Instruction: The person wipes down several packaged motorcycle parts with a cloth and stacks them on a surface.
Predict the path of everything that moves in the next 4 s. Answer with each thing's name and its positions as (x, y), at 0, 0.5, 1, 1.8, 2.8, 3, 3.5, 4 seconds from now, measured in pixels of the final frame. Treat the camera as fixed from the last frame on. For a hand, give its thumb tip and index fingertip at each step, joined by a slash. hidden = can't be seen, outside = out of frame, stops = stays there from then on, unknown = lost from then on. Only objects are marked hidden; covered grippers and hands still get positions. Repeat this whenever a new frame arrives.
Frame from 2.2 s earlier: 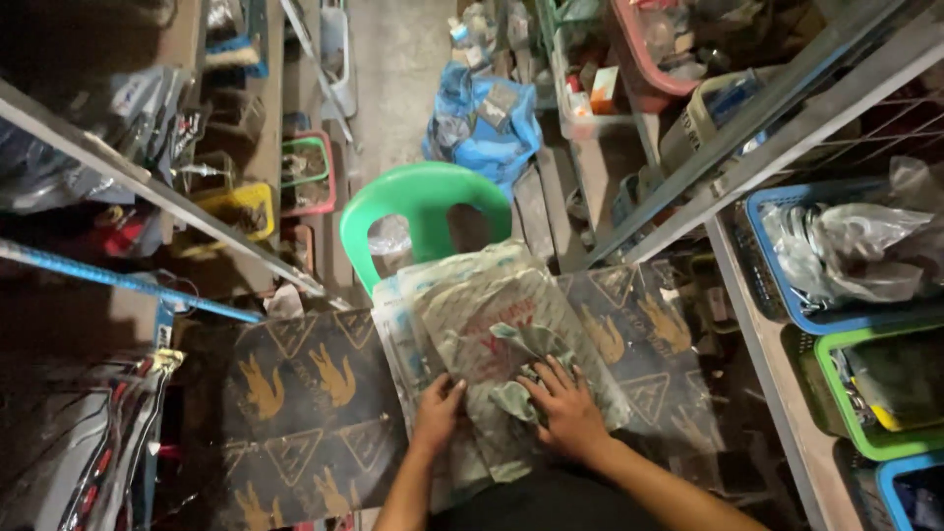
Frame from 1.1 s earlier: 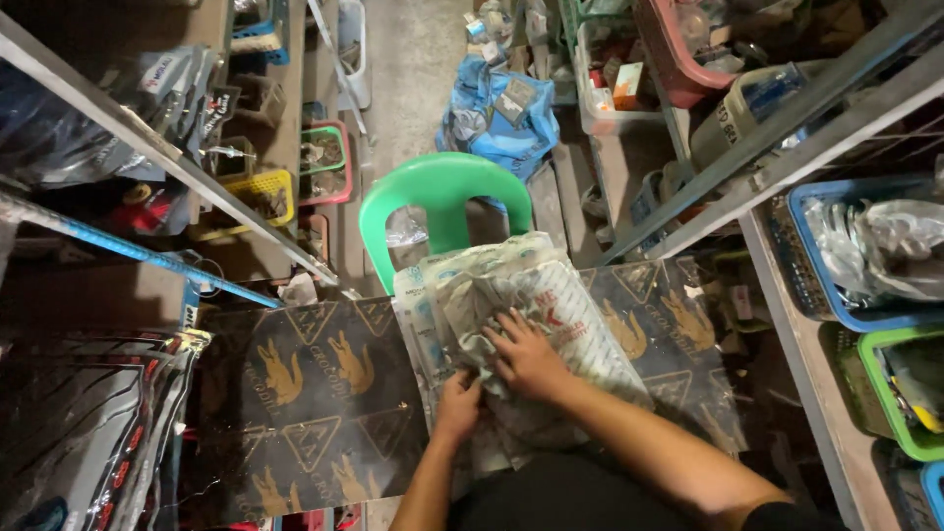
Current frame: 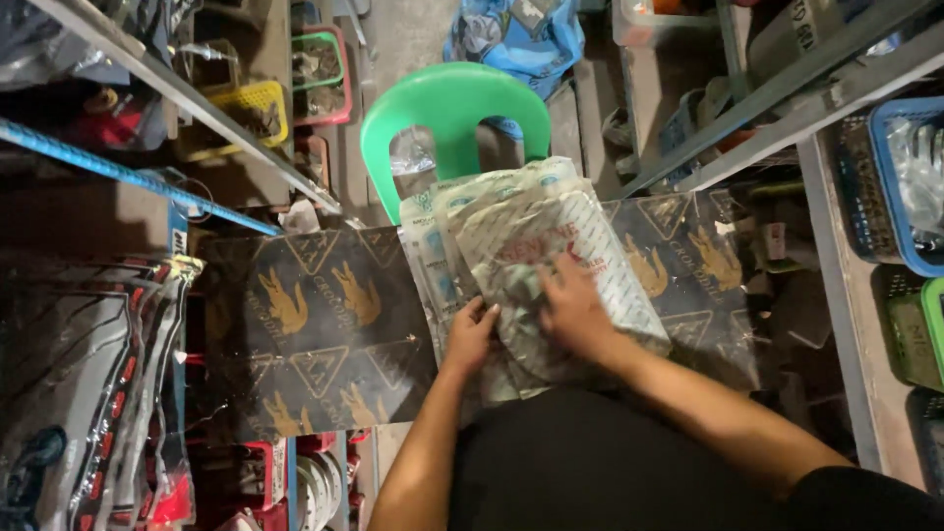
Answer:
crumpled pale green cloth: (524, 288) (549, 248) (545, 276) (538, 303) (547, 294) (548, 285) (536, 267) (542, 285)
left hand: (497, 311)/(499, 301) (496, 311)/(498, 306) (496, 308)/(496, 302) (532, 316)/(492, 290) (565, 345)/(557, 307) (561, 325)/(554, 289) (550, 299)/(533, 264) (566, 325)/(550, 291)
right hand: (544, 306)/(536, 269) (561, 263)/(557, 224) (563, 292)/(554, 253) (543, 341)/(537, 296) (559, 315)/(551, 291) (565, 298)/(569, 268) (558, 302)/(567, 269) (574, 324)/(584, 288)

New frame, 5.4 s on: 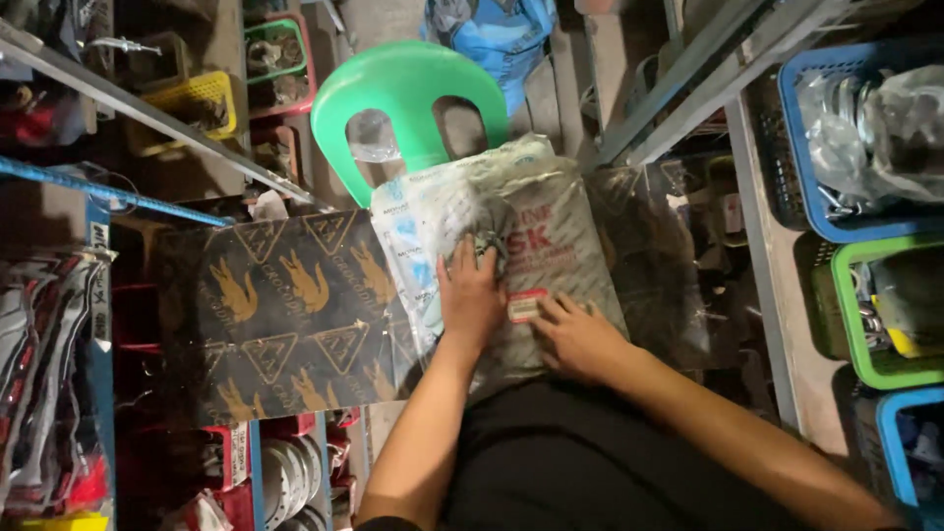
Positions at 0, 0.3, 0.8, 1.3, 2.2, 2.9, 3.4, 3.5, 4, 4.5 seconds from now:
crumpled pale green cloth: (472, 236) (469, 241) (465, 216) (489, 226) (516, 241) (506, 333) (497, 275) (513, 276) (503, 356) (507, 279)
left hand: (502, 288)/(492, 251) (500, 297)/(491, 262) (487, 265)/(474, 235) (515, 278)/(501, 231) (535, 267)/(541, 264) (541, 288)/(521, 304) (519, 270)/(502, 267) (535, 285)/(504, 268) (536, 340)/(505, 333) (527, 292)/(504, 280)
right hand: (548, 360)/(534, 319) (535, 325)/(530, 288) (541, 301)/(555, 259) (545, 297)/(545, 262) (547, 296)/(536, 265) (546, 297)/(550, 250) (540, 294)/(551, 252) stops

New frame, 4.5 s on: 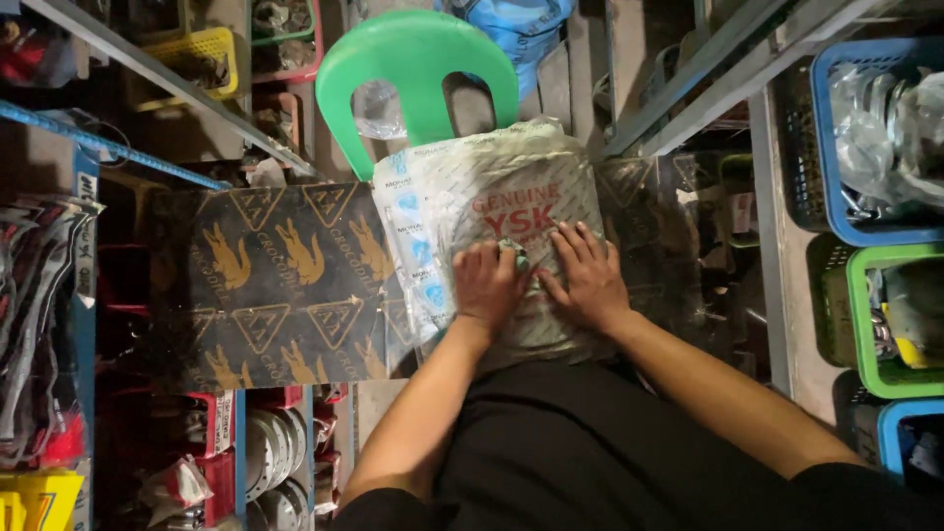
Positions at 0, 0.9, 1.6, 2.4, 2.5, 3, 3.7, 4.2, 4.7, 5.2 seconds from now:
crumpled pale green cloth: (510, 258) (527, 245) (524, 244) (581, 185) (593, 180) (466, 166) (489, 275) (504, 207) (503, 272) (527, 233)
left hand: (530, 272)/(507, 259) (531, 274)/(520, 233) (546, 280)/(546, 235) (587, 230)/(605, 161) (588, 205)/(614, 177) (478, 198)/(476, 156) (494, 291)/(505, 268) (503, 213)/(505, 195) (513, 282)/(520, 263) (518, 244)/(524, 218)
right hand: (539, 275)/(553, 233) (547, 280)/(553, 231) (553, 279)/(554, 231) (545, 286)/(558, 250) (545, 284)/(561, 252) (539, 276)/(551, 234) stops

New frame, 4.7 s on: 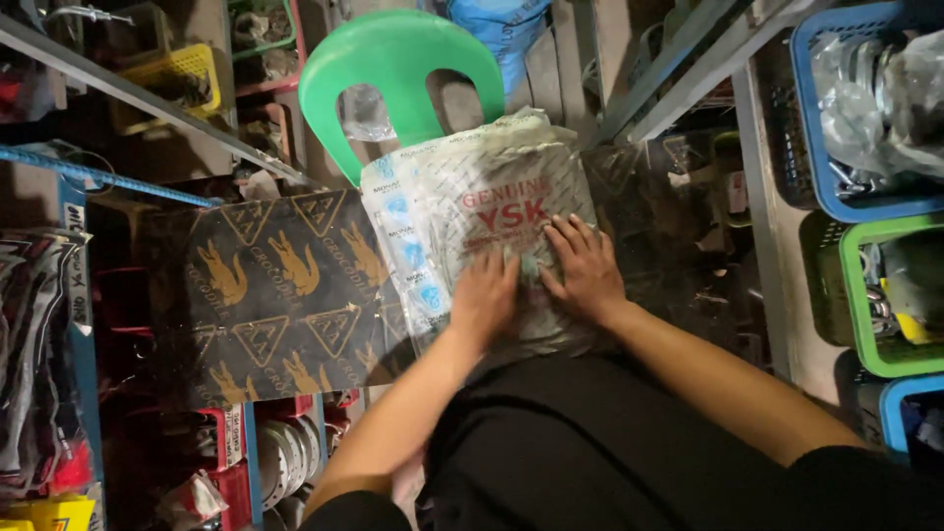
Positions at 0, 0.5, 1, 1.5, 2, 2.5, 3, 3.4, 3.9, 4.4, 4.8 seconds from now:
crumpled pale green cloth: (497, 268) (519, 228) (526, 240) (524, 257) (533, 237) (519, 266) (534, 237) (534, 234) (551, 286) (528, 178) (563, 242)
left hand: (507, 278)/(514, 258) (510, 239)/(514, 212) (519, 268)/(521, 227) (539, 295)/(531, 255) (538, 268)/(537, 228) (530, 278)/(511, 233) (478, 278)/(461, 247) (482, 274)/(467, 244) (480, 273)/(468, 239) (478, 285)/(464, 253) (476, 287)/(458, 251)
right hand: (539, 270)/(547, 227) (544, 264)/(549, 226) (547, 259)/(550, 227) (538, 266)/(549, 225) (542, 264)/(549, 226) (517, 311)/(516, 253) (534, 255)/(527, 230) (508, 276)/(525, 229) (544, 316)/(544, 292) (513, 214)/(513, 166) (551, 280)/(554, 233)

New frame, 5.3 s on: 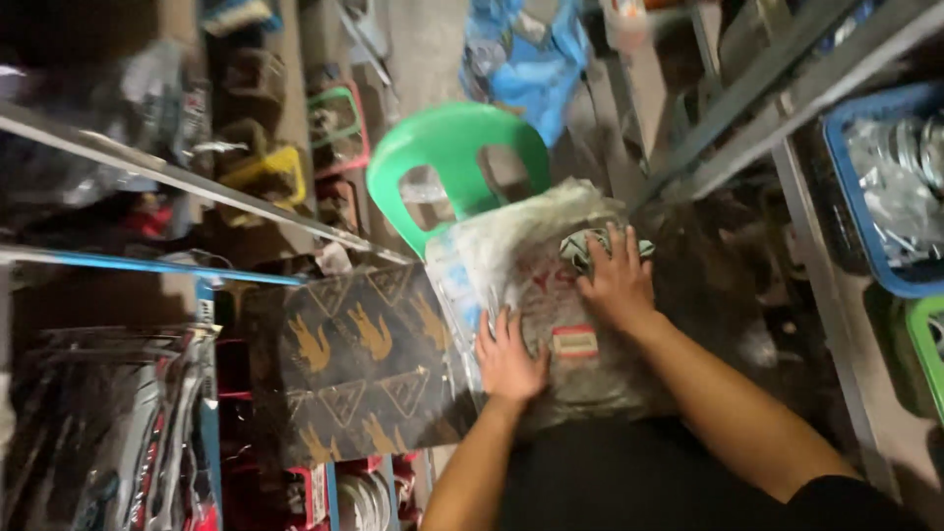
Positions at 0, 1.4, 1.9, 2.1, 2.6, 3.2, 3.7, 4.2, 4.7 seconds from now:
crumpled pale green cloth: (597, 248) (510, 285) (559, 300) (545, 337) (550, 342) (597, 304) (608, 289) (561, 337) (637, 321)
YSK cable packet with red lettering: (568, 310) (568, 310) (568, 310) (568, 310) (568, 310) (568, 310) (568, 310) (584, 318) (535, 339)
left hand: (544, 349)/(520, 314) (543, 404)/(514, 350) (540, 396)/(516, 345) (541, 397)/(518, 350) (536, 401)/(516, 357) (545, 401)/(520, 346) (542, 399)/(521, 346) (548, 364)/(511, 331) (484, 404)/(460, 366)
right hand: (584, 282)/(590, 238) (511, 314)/(490, 280) (546, 341)/(536, 316) (555, 354)/(535, 338) (556, 380)/(538, 331) (600, 338)/(587, 297) (605, 317)/(594, 289) (573, 370)/(560, 333) (621, 317)/(635, 291)

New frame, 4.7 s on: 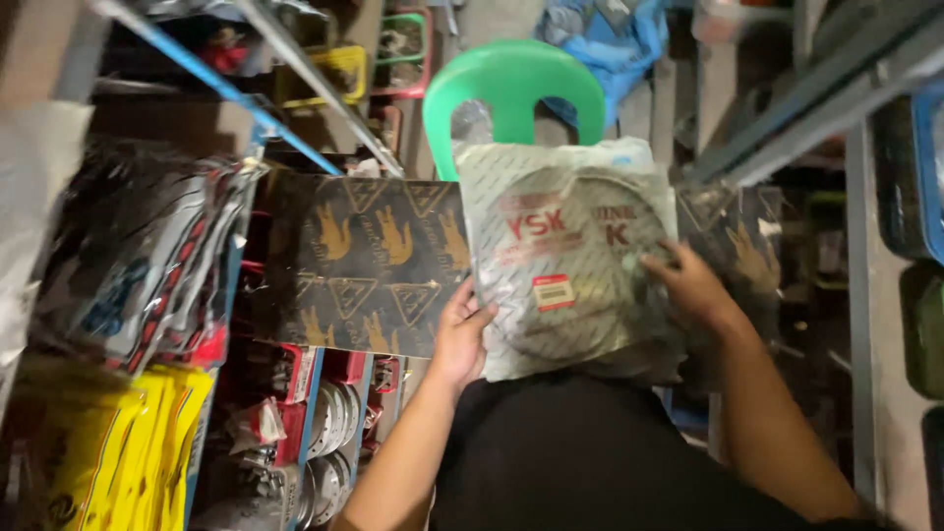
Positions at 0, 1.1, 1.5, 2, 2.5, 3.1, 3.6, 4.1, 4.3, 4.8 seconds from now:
crumpled pale green cloth: (653, 273) (227, 123) (103, 142) (509, 270) (615, 306) (640, 235) (587, 295) (575, 307) (575, 303) (606, 307)
YSK cable packet with red lettering: (558, 263) outside stops
left hand: (497, 308)/(482, 270) (88, 373)/(136, 338) (16, 385)/(86, 357) (414, 338)/(422, 314) (529, 337)/(524, 300) (572, 326)/(534, 284) (537, 310)/(518, 273) (568, 337)/(572, 280) (578, 316)/(570, 280) (625, 342)/(607, 289)
right hand: (642, 263)/(658, 248) (179, 67)/(175, 71) (13, 103)/(59, 59) (504, 273)/(500, 238) (592, 326)/(612, 299) (625, 263)/(625, 230) (583, 317)/(580, 283) (580, 322)/(584, 281) (586, 317)/(592, 290) (615, 305)/(620, 276)

